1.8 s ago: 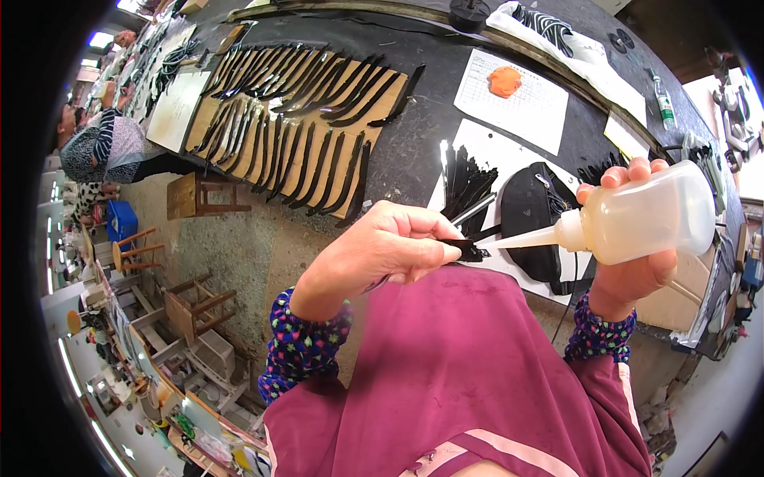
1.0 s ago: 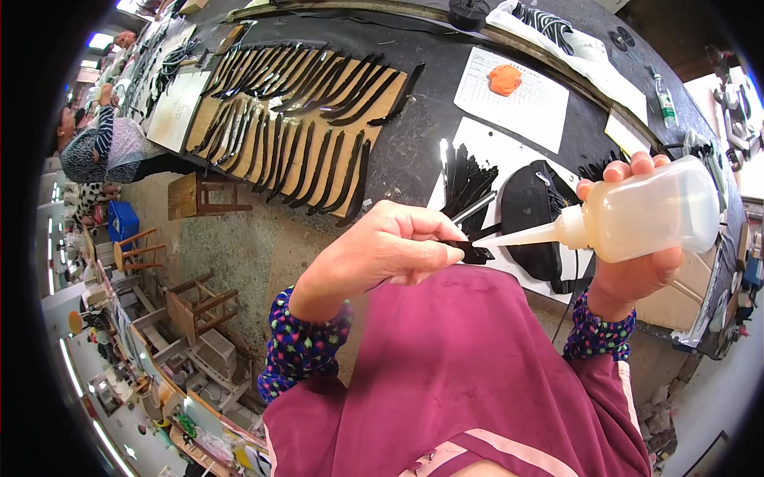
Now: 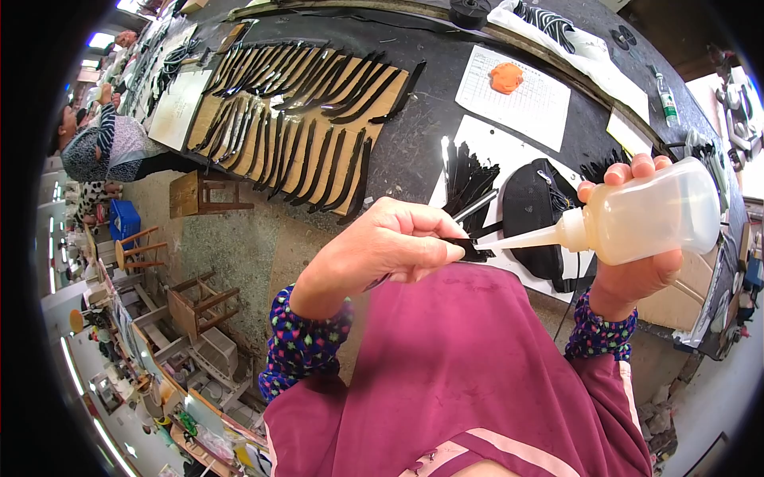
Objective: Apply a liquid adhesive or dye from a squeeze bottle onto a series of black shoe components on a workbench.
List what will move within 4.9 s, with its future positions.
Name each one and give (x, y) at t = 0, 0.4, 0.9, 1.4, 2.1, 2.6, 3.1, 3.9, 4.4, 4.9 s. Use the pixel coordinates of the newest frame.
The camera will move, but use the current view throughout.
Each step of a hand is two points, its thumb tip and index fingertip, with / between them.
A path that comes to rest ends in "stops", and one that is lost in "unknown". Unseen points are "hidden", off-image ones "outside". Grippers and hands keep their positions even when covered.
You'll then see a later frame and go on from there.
translucent squeeze bottle: (641, 217) (642, 221) (642, 225) (636, 225) (628, 198) (631, 183) (632, 171) (648, 212) (662, 229) (659, 227)
curved black shoe strip: (460, 244) (458, 244) (456, 242) (451, 236) (389, 185) (431, 82) (423, 100) stops
curved black shoe strip: hidden hidden hidden hidden hidden hidden hidden (454, 166) (442, 223) (441, 220)
left hand: (455, 251)/(460, 247) (452, 251)/(457, 244) (450, 245)/(455, 243) (445, 239)/(450, 235) (394, 164)/(398, 165) (434, 85)/(423, 82) (454, 131)/(448, 130) (452, 171)/(457, 169) (449, 233)/(454, 223) (449, 232)/(458, 219)
right hand: (679, 279)/(656, 161) (682, 279)/(655, 163) (678, 285)/(657, 169) (671, 283)/(652, 172) (651, 210)/(634, 169) (651, 192)/(637, 165) (655, 176)/(637, 154) (676, 235)/(655, 180) (684, 299)/(681, 180) (682, 303)/(680, 175)

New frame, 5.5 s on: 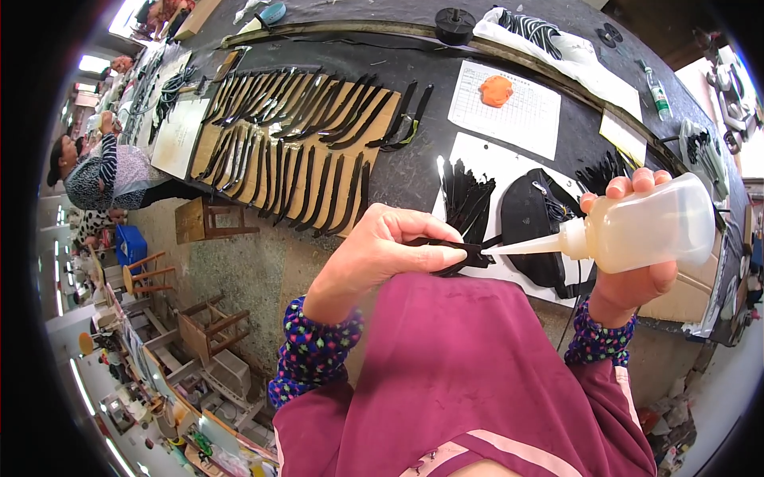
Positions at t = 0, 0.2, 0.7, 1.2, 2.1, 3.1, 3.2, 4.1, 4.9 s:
translucent squeeze bottle: (641, 228) (641, 225) (639, 225) (637, 225) (634, 229) (629, 193) (629, 191) (630, 219) (646, 232)
curved black shoe strip: (446, 244) (450, 245) (451, 245) (451, 243) (447, 237) (438, 100) (444, 98) (433, 125) (433, 125)
curved black shoe strip: hidden hidden hidden hidden hidden hidden hidden (427, 207) (450, 245)
left hand: (453, 255)/(460, 245) (455, 256)/(462, 246) (455, 259)/(462, 248) (454, 253)/(461, 245) (448, 249)/(454, 235) (435, 111)/(429, 107) (439, 110)/(433, 103) (425, 188)/(422, 185) (449, 257)/(457, 245)

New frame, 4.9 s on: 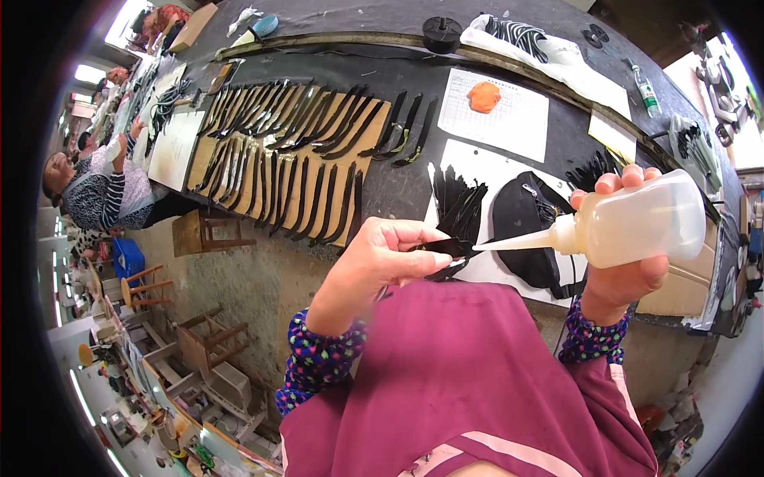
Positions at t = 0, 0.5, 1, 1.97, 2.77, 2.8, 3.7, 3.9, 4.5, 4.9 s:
translucent squeeze bottle: (629, 222) (615, 223) (616, 226) (614, 220) (618, 223) (618, 224) (607, 209) (612, 200) (616, 175) (606, 168)
curved black shoe strip: (439, 247) (438, 256) (438, 254) (450, 261) (445, 255) (445, 255) (416, 203) (405, 180) (455, 105) (444, 125)
left hand: (439, 258)/(447, 246) (439, 270)/(450, 259) (440, 267)/(451, 257) (449, 276)/(459, 263) (446, 269)/(458, 256) (445, 268)/(458, 255) (415, 207)/(427, 205) (410, 174)/(417, 169) (456, 113)/(450, 111) (442, 169)/(433, 166)
right hand: (661, 286)/(647, 171) (648, 278)/(632, 169) (647, 285)/(634, 175) (651, 278)/(630, 167) (652, 273)/(632, 169) (652, 275)/(633, 169) (638, 241)/(615, 166) (638, 215)/(619, 168) (632, 177)/(617, 157) (626, 172)/(608, 149)

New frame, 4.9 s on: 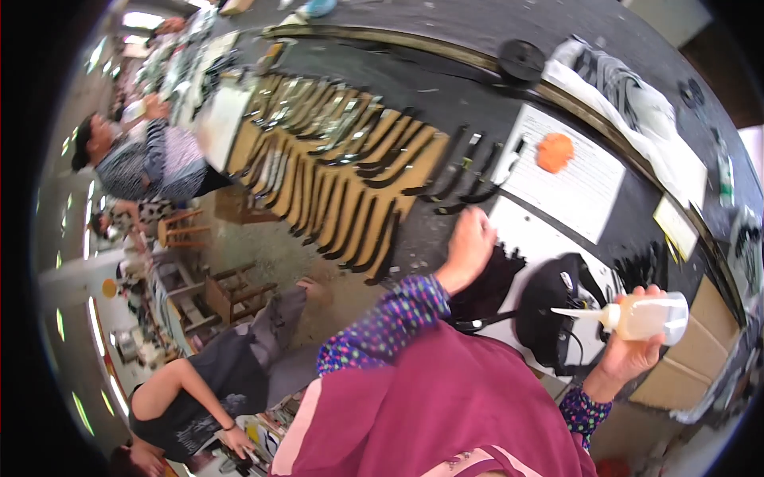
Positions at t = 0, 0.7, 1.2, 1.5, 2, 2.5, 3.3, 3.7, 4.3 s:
translucent squeeze bottle: (647, 317) (628, 376) (594, 424) (548, 428) outside outside outside stops
curved black shoe strip: hidden (482, 247) (492, 312) (468, 339) (414, 394) (348, 382) (356, 384) (359, 385) hidden
left hand: (493, 229)/(485, 224) (479, 254)/(487, 245) (479, 308)/(485, 297) (469, 321)/(474, 322) (410, 387)/(427, 379) (349, 373)/(365, 369) (359, 374)/(375, 372) (362, 375)/(376, 373) unknown
right hand: (659, 340)/(663, 290) (632, 410)/(653, 343) (586, 442)/(620, 393) (544, 449)/(578, 392) outside outside outside/(538, 470) outside/(535, 472) outside/(527, 475)

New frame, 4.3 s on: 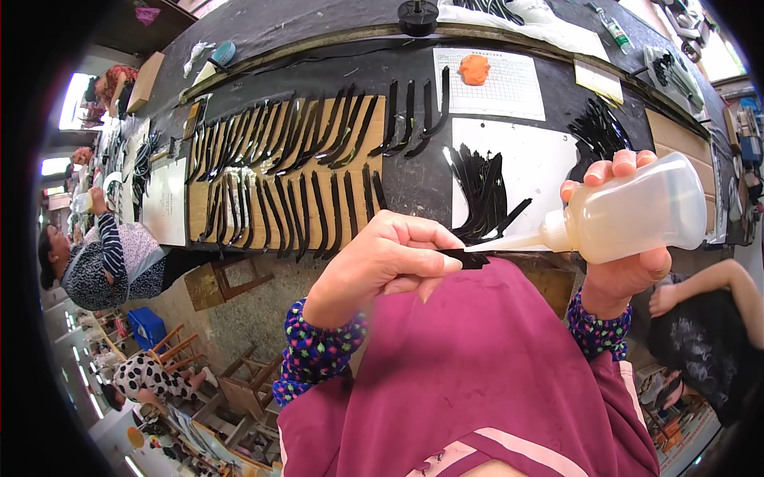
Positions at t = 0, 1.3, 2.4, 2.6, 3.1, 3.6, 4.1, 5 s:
translucent squeeze bottle: (625, 213) (624, 199) (638, 174) (637, 171) (641, 170) (652, 167) (674, 168) (668, 175)
curved black shoe strip: hidden (455, 229) (459, 121) (461, 122) (465, 114) stops
curved black shoe strip: hidden hidden hidden hidden hidden (480, 166) (524, 201) (535, 218)
right hand: (661, 285)/(643, 158) (661, 257)/(636, 151) (657, 180)/(639, 160) (657, 177)/(637, 155) (663, 177)/(641, 152) (678, 181)/(651, 141) (705, 203)/(678, 130) (698, 216)/(674, 134)

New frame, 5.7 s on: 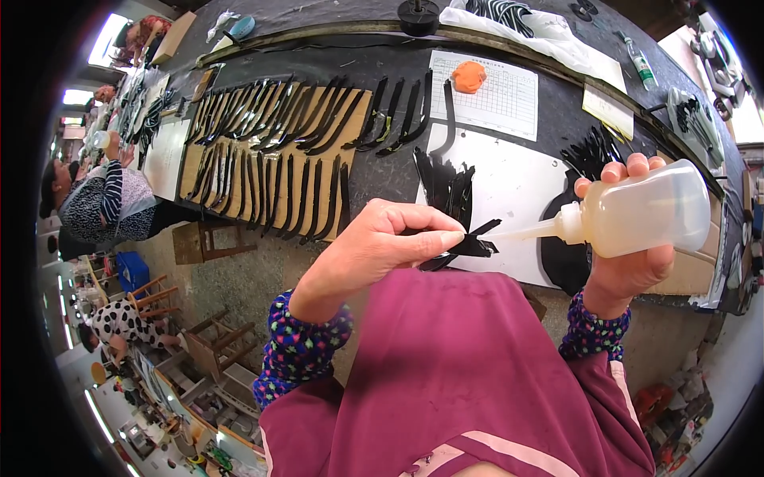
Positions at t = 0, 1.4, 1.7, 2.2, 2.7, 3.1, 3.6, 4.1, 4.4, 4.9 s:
translucent squeeze bottle: (636, 212) (633, 219) (623, 214) (617, 196) (619, 182) (614, 180) (614, 210) (621, 218) (619, 215) (592, 205)
curved black shoe strip: (466, 244) (450, 233) (369, 195) (354, 212) (356, 220) stops
curved black shoe strip: hidden hidden hidden hidden hidden hidden hidden (444, 208) (430, 211) (399, 191)
left hand: (453, 238)/(463, 234) (439, 227)/(449, 226) (388, 177)/(397, 186) (372, 184)/(367, 187) (463, 196)/(451, 184) (462, 199)/(449, 196) (451, 203)/(434, 192) (452, 202)/(446, 204) (426, 193)/(428, 197) (389, 184)/(391, 187)
right hand: (670, 269)/(652, 161) (666, 282)/(652, 168) (654, 260)/(636, 170) (645, 213)/(623, 164) (640, 197)/(620, 153) (635, 188)/(615, 149) (646, 232)/(617, 171) (652, 240)/(628, 183) (651, 233)/(627, 180) (629, 227)/(593, 170)

